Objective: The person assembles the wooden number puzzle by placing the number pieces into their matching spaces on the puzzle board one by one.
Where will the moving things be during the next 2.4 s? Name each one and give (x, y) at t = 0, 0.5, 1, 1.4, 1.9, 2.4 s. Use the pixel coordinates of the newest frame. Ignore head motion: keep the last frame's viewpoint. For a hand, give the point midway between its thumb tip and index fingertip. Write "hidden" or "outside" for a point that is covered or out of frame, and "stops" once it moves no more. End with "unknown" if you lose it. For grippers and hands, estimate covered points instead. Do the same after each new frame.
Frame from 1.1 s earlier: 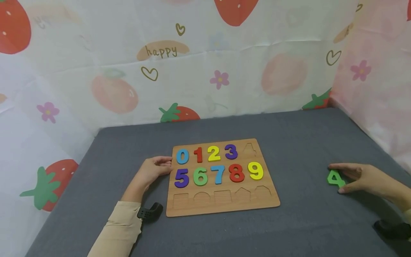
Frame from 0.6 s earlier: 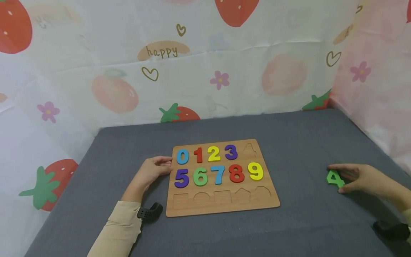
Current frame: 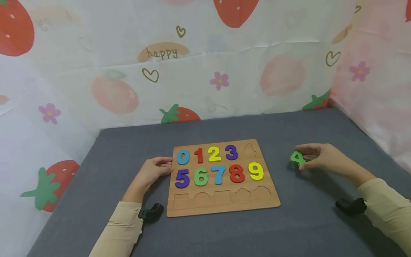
green number 4 puzzle piece: (297, 159) (262, 149) (254, 149) (250, 149) stops
right hand: (286, 155) (254, 147) (247, 146) (243, 146) stops

